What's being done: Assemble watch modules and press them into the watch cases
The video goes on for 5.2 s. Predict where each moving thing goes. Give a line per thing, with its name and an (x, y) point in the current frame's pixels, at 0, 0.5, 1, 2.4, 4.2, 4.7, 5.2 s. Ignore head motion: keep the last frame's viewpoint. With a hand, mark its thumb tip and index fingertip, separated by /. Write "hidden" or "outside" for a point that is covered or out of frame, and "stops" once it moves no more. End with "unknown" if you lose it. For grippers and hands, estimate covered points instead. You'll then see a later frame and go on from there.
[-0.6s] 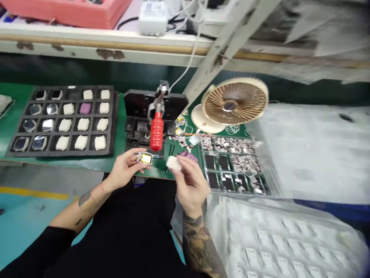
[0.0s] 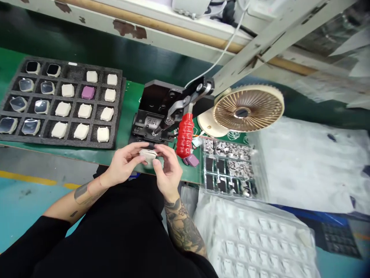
press lever with red handle: (185, 136) (187, 140) (275, 23) (220, 37) hidden (189, 121) (182, 136)
cream smartwatch module: (148, 158) (145, 154) (138, 155) hidden hidden hidden hidden
cream smartwatch module: hidden hidden (150, 136) (168, 156) (90, 103) (83, 78) (66, 69)
left hand: (146, 157)/(149, 147) (143, 156)/(146, 147) (144, 163)/(139, 153) (149, 141)/(146, 139) (77, 106)/(77, 99) (73, 74)/(71, 69) (69, 60)/(51, 65)
right hand: (154, 159)/(154, 151) (161, 153)/(162, 147) (205, 143)/(253, 106) (170, 162)/(170, 149) unknown

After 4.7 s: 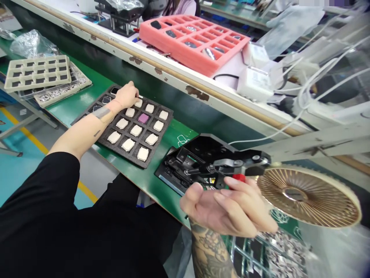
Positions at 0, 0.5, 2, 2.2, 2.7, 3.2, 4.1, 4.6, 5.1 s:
press lever with red handle: (237, 181) (242, 196) stops
black tweezers: (196, 201) (196, 201) (182, 214) (179, 212) (208, 234) (196, 213) outside (217, 213) (197, 206)
cream smartwatch module: (138, 102) (129, 93) stops
cream smartwatch module: hidden hidden (175, 193) (174, 193) (171, 190) (172, 191) (168, 193) (172, 193) (167, 191)
left hand: (139, 101)/(138, 97) (144, 93)/(128, 91) (184, 199)/(185, 195) (183, 198)/(183, 193) (184, 197)/(181, 191) (184, 199)/(181, 191) (184, 198)/(182, 190) (188, 206)/(186, 203) (180, 200)/(183, 198)

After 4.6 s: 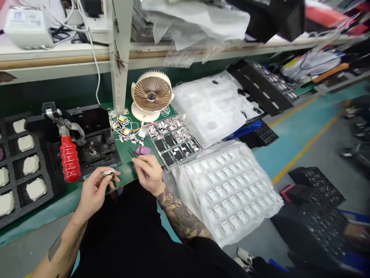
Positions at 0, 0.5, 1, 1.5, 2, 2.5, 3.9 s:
black tweezers: (134, 154) (126, 161) stops
left hand: (112, 176)/(113, 173) (108, 178)/(110, 173) (112, 179)/(112, 173) (104, 175)/(106, 169) (110, 176)/(114, 171) (109, 176)/(113, 172) (110, 178)/(101, 166)
right hand: (139, 164)/(134, 159) (162, 133)/(158, 130) (157, 133)/(156, 135) (156, 135)/(156, 135) (113, 169)/(112, 172) (111, 181)/(106, 173) (217, 166)/(210, 160)

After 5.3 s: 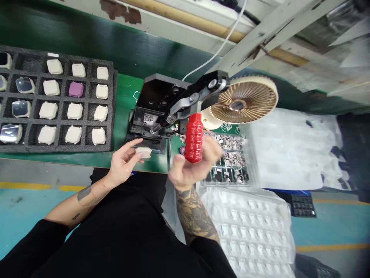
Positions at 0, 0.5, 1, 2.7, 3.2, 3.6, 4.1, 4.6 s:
black tweezers: (169, 154) (169, 154) (169, 154) (169, 154) (178, 158) (186, 162) (189, 170) (183, 163)
cream smartwatch module: hidden (146, 134) hidden (2, 59) (34, 63) stops
cream smartwatch module: (143, 153) (141, 161) (143, 164) hidden hidden hidden hidden hidden
cream smartwatch module: (25, 85) (25, 85) (25, 85) hidden (29, 85) (85, 116) (154, 156) (155, 156)
left hand: (143, 154)/(144, 144) (144, 167)/(142, 156) (143, 171)/(146, 155) (31, 67)/(19, 58) (38, 79)/(20, 83) unknown

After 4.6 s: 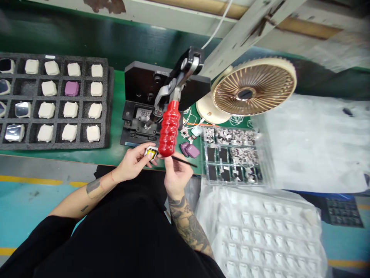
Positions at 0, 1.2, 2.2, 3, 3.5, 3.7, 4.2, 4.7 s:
black tweezers: (180, 160) (297, 193) (171, 144) stops
cream smartwatch module: (151, 153) (158, 155) (161, 155) (158, 162) (156, 159) (156, 158) (170, 169) (168, 160)
cream watch back cover: hidden hidden hidden hidden hidden hidden (259, 214) (270, 219)
left hand: (152, 156)/(156, 145) (155, 155)/(155, 144) (155, 156)/(153, 143) (160, 164)/(158, 163) (158, 160)/(157, 159) (157, 160)/(154, 161) (160, 166)/(158, 156) (161, 159)/(157, 142)
right hand: (166, 156)/(164, 153) (298, 178)/(288, 167) (247, 141)/(241, 139) (162, 157)/(161, 158) (157, 165)/(155, 153) (156, 164)/(152, 152) (253, 211)/(258, 203) (281, 225)/(277, 212)

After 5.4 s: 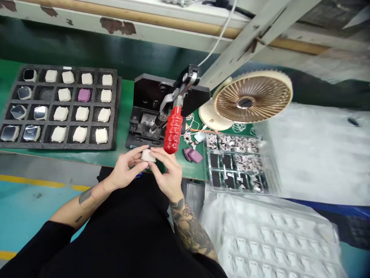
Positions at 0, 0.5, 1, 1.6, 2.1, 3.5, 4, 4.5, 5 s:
press lever with red handle: (173, 130) (173, 130) (200, 100) (272, 20) (272, 20) (166, 132) (159, 129) stops
black tweezers: (174, 150) (174, 150) (174, 150) (174, 150) (174, 150) (174, 150) (177, 158) (181, 168) (168, 155)
cream smartwatch module: hidden hidden hidden (146, 134) (160, 148) (38, 96) (44, 93) hidden hidden
cream smartwatch module: (148, 156) (153, 158) (142, 154) (138, 163) (146, 141) hidden hidden hidden hidden
cream smartwatch module: (40, 113) (40, 113) (40, 113) (40, 113) (40, 113) hidden hidden (110, 144) (153, 161)
left hand: (148, 162)/(150, 148) (148, 161)/(153, 155) (143, 159)/(145, 148) (139, 168)/(142, 157) (143, 148)/(147, 139) (43, 100)/(43, 93) unknown
right hand: (150, 162)/(150, 153) (157, 158)/(153, 155) unknown

